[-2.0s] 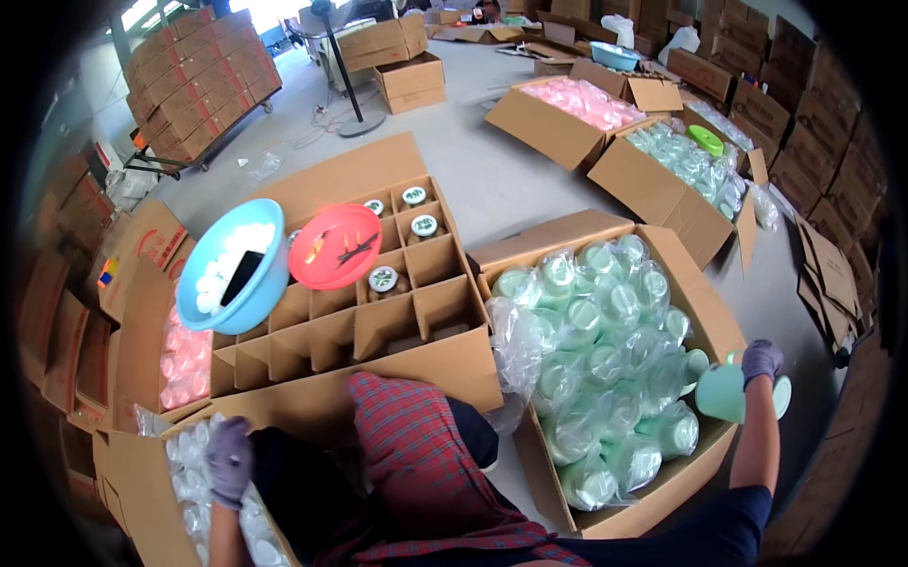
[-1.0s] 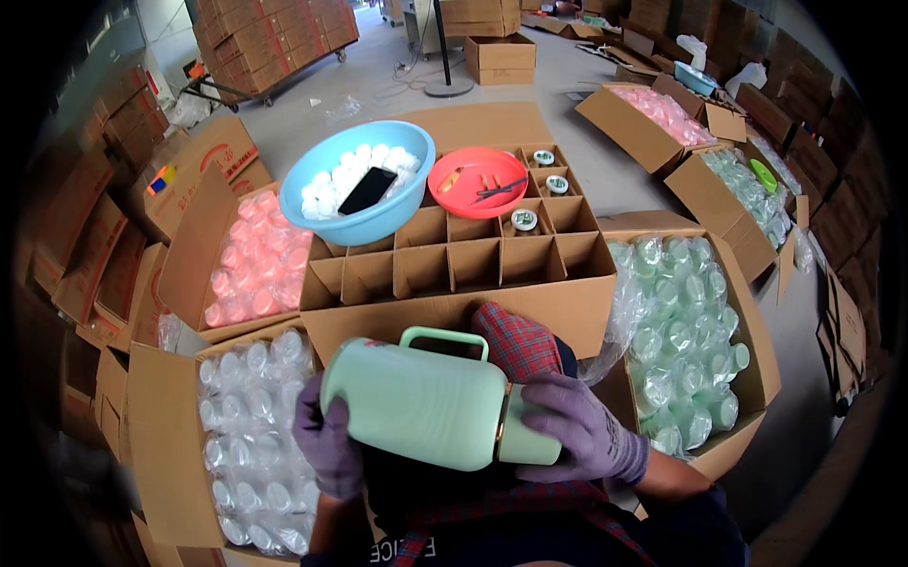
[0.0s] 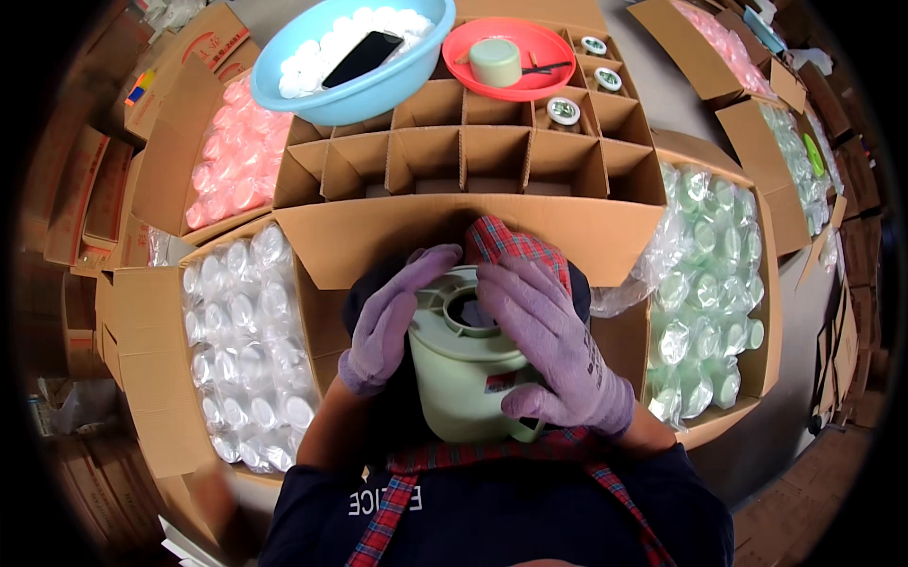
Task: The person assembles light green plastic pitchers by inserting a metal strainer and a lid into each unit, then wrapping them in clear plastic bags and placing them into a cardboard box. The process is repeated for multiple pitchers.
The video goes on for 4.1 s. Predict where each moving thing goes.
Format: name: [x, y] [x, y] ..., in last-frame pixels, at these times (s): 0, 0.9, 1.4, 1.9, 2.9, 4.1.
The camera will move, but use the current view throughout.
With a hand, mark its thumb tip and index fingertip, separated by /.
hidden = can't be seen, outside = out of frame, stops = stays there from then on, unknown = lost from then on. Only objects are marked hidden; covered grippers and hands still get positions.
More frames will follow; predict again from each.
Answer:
light green pitcher body: [475, 380] [473, 379] [474, 378] [471, 352] [471, 352] [371, 376]
green screw base with black center: [465, 309] [462, 293] [473, 281] [415, 148] [396, 144] [402, 155]
thin metal scraper blade: [546, 67] [546, 67] [546, 67] [546, 67] [538, 72] [476, 318]
left hand: [412, 294]/[441, 251] [448, 384]/[441, 321] [416, 337]/[424, 238] [417, 178]/[388, 114] [361, 147]/[368, 133] [296, 360]/[277, 294]
right hand: [490, 401]/[484, 287] [565, 301]/[555, 253] [530, 330]/[519, 246] [458, 172]/[464, 118] [549, 73]/[547, 66] [475, 380]/[449, 343]

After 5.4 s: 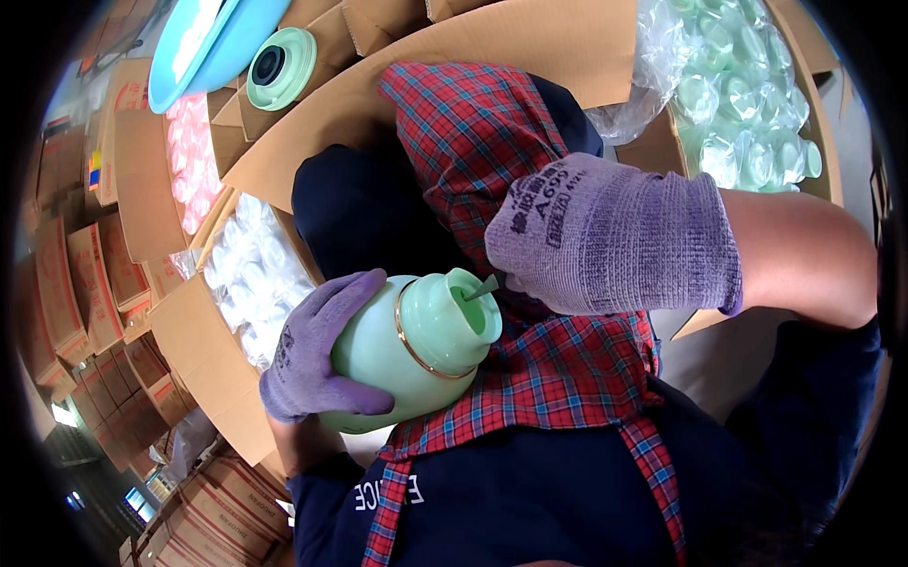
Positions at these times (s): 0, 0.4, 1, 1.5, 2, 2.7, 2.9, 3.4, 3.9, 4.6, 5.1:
light green pitcher body: [404, 347] [400, 353] [412, 347] [436, 279] [435, 291] [439, 313] [440, 317] [437, 319] [452, 322] [426, 330] [426, 321]
thin metal scraper blade: [484, 288] hidden hidden hidden [563, 301] [556, 317] [554, 321] [549, 333] [543, 290] [520, 330] [500, 362]
left hand: [384, 407]/[375, 277] [360, 408]/[368, 276] [371, 396]/[414, 270] [459, 395]/[390, 255] [398, 364]/[461, 222] [394, 381]/[446, 235] [396, 382]/[454, 240] [395, 405]/[427, 245] [428, 406]/[438, 252] [392, 393]/[449, 250] [387, 393]/[452, 270]
right hand: [521, 280]/[522, 266] [497, 272]/[495, 260] [568, 308]/[541, 286] [577, 228]/[573, 215] [613, 314]/[622, 279] [606, 314]/[601, 287] [602, 317]/[601, 289] [616, 344]/[619, 317] [610, 307]/[602, 297] [600, 367]/[573, 348] [605, 367]/[602, 355]

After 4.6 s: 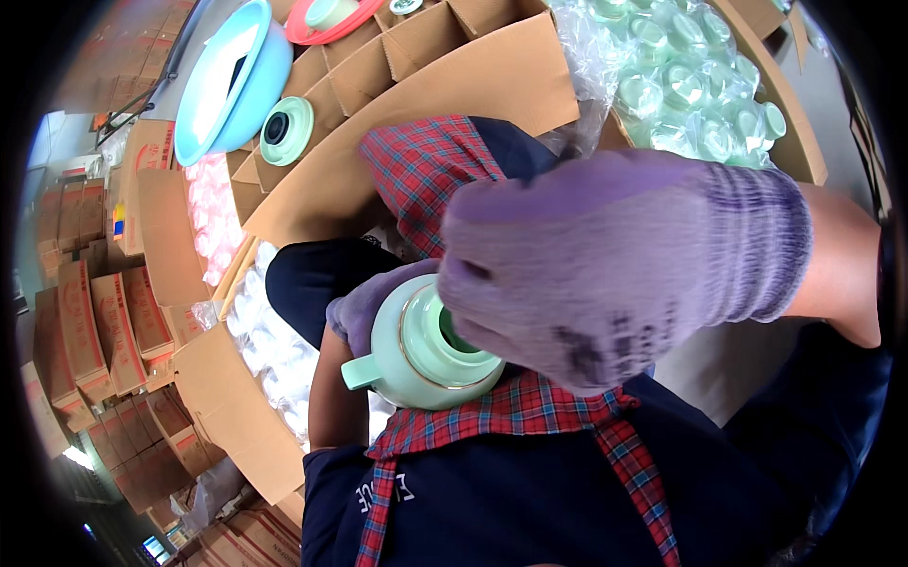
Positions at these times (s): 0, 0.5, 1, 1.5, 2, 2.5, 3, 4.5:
light green pitcher body: [426, 347] [421, 344] [401, 365] [418, 357] [388, 254] [368, 236] [353, 204] [386, 248]
thin metal scraper blade: [486, 309] [465, 343] [452, 249] [439, 153] [429, 74] outside [360, 2] [360, 2]
shiny silver flask liner: hidden hidden hidden hidden outside outside outside [372, 83]
left hand: [386, 385]/[427, 260] [382, 387]/[427, 271] [400, 366]/[422, 262] [408, 377]/[430, 264] [402, 328]/[440, 324] [366, 247]/[344, 231] [357, 242]/[346, 226] [400, 284]/[312, 220]
right hand: [519, 290]/[484, 270] [536, 301]/[526, 287] [500, 293]/[486, 275] [505, 300]/[471, 277] [504, 77]/[477, 72] outside outside [411, 42]/[386, 18]

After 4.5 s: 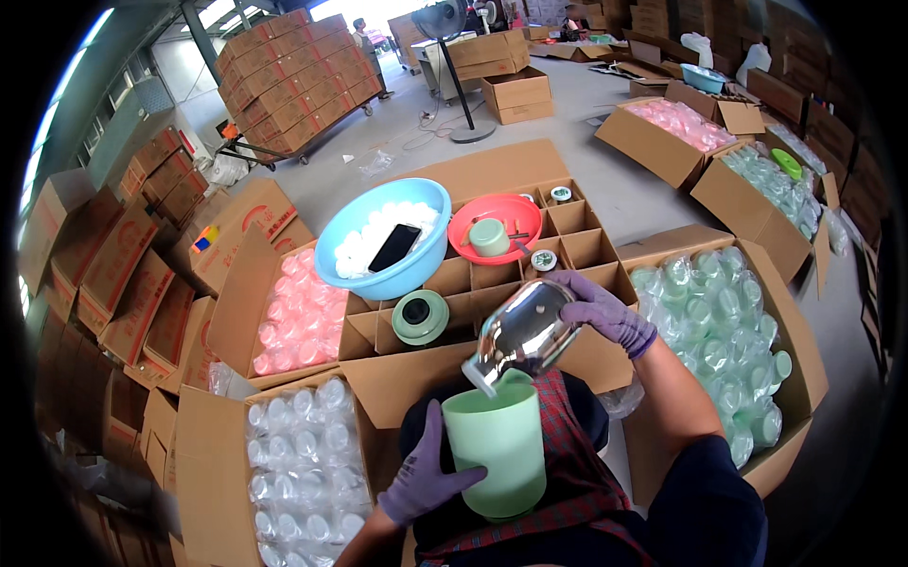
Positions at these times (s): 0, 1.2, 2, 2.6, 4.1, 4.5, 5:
light green pitcher body: [497, 447] [582, 455] [470, 456] [482, 428] [485, 438] [471, 441] [474, 433]
green screw base with black center: [420, 316] [420, 316] [420, 316] [439, 326] [482, 413] [483, 411] [474, 408]
shiny silver flask liner: [525, 333] [573, 460] [521, 434] [480, 412] hidden hidden hidden
left hand: [484, 473]/[432, 401] [572, 505]/[541, 409] [403, 335]/[389, 338] [450, 350]/[433, 310] [443, 406]/[460, 385] [427, 396]/[435, 380] [438, 407]/[455, 374]
right hand: [560, 316]/[543, 283] [602, 455]/[597, 426] [470, 449]/[477, 435] [451, 349]/[443, 292] [495, 443]/[484, 402] [524, 509]/[481, 440] [498, 456]/[482, 374]

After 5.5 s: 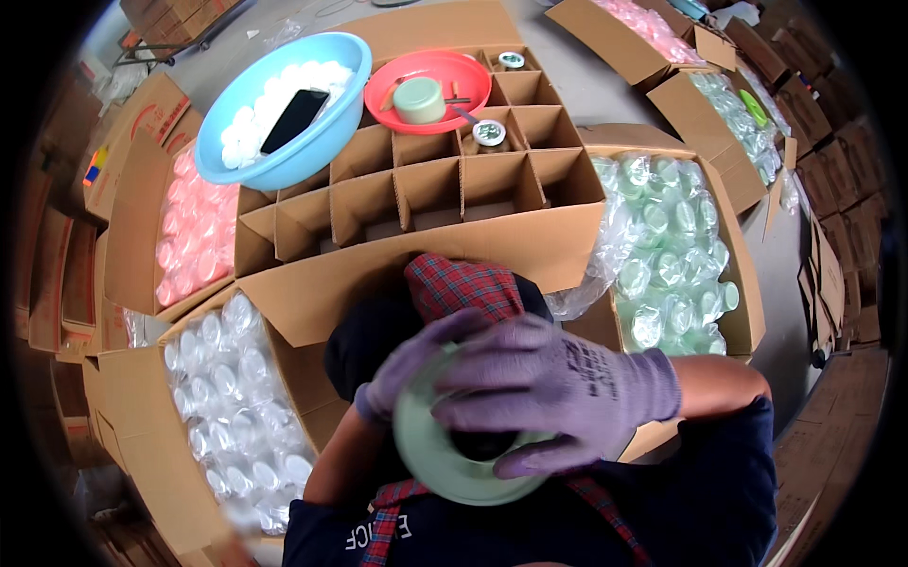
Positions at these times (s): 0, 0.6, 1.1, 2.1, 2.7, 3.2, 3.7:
light green pitcher body: [468, 437] [481, 420] [464, 394] [473, 457] [472, 436] [414, 375] [436, 349]
green screw base with black center: [471, 425] [483, 391] [491, 393] [508, 450] [507, 425] [390, 309] hidden
two-pronged wooden key tool: [453, 92] [453, 92] [469, 102] [509, 459] [525, 426] [476, 74] [448, 98]
left hand: [450, 357]/[463, 322] [414, 399]/[412, 393] [408, 383]/[412, 378] [466, 387]/[467, 396] [416, 420]/[419, 418] [379, 446]/[393, 421] [426, 415]/[377, 397]
right hand: [507, 474]/[449, 411] [461, 383]/[431, 323] [451, 103]/[449, 94] [545, 470]/[523, 469] [558, 444]/[544, 421] [473, 82]/[476, 71] [465, 118]/[459, 101]

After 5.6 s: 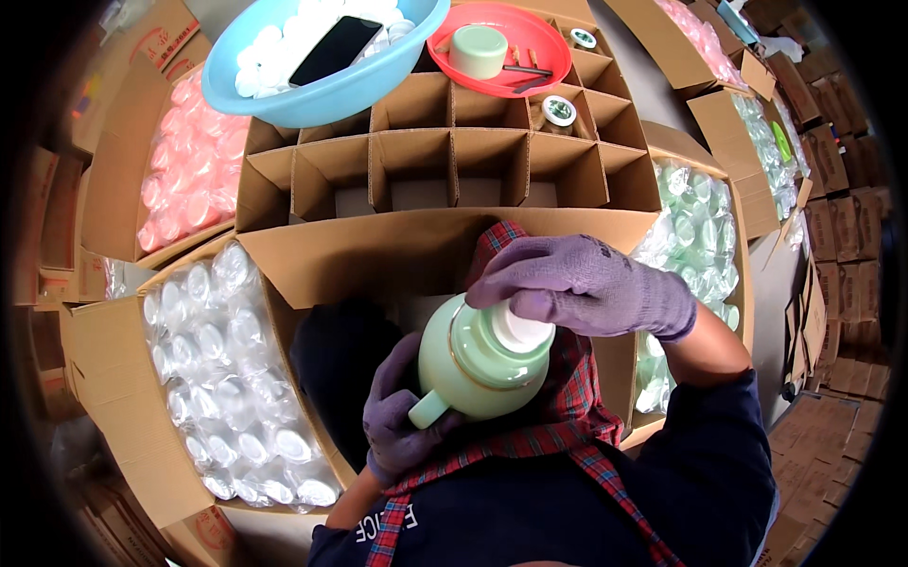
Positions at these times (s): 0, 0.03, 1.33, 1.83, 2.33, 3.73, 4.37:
light green pitcher body: [480, 361] [478, 360] [484, 351] [467, 382] [500, 399] [495, 409] [495, 409]
light green cup lid: [478, 50] [478, 50] [510, 68] [495, 323] [484, 329] stops
clear plastic bag: hidden hidden hidden hidden hidden [638, 113] [467, 190]
left hand: [464, 419]/[435, 401] [464, 418]/[434, 400] [466, 415]/[437, 403] [464, 433]/[449, 397] [518, 448]/[501, 423] [554, 174]/[539, 147] [422, 216]/[370, 127]
right hand: [519, 310]/[483, 289] [519, 309]/[481, 288] [518, 113]/[491, 41] [542, 365]/[533, 287] [498, 343]/[483, 298] [729, 79]/[709, 47] [499, 189]/[500, 174]

